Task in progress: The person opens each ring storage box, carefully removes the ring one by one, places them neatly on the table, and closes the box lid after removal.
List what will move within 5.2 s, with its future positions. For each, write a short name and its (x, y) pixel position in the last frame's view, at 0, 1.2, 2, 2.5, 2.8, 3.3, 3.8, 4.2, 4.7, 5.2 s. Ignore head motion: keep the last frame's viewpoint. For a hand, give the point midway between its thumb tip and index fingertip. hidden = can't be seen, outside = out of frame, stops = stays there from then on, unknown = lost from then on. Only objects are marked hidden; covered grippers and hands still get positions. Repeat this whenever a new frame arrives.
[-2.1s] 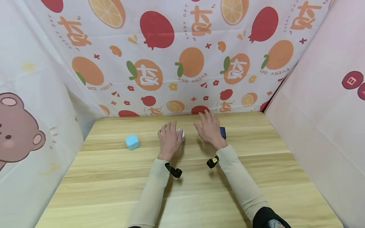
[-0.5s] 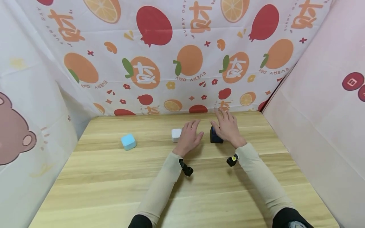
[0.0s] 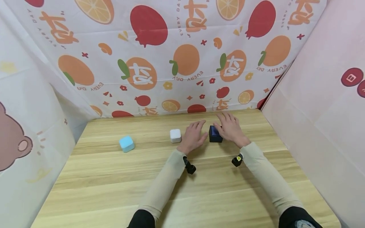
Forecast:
left hand: (197, 127) (202, 131) stops
right hand: (206, 119) (208, 126) (208, 131) stops

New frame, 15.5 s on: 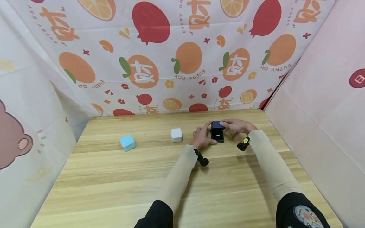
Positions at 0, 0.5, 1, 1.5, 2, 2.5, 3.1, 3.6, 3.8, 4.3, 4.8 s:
right hand: (211, 122) (211, 121) (211, 121) (212, 119) (215, 113) (215, 112) (216, 114) (212, 115) (212, 116) (214, 121) (215, 127)

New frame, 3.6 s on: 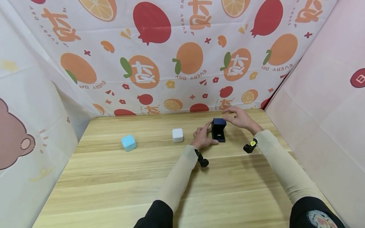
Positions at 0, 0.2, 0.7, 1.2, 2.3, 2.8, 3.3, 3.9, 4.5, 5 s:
right hand: (213, 115) (213, 116) (215, 121) (216, 127) (215, 134) (212, 134) stops

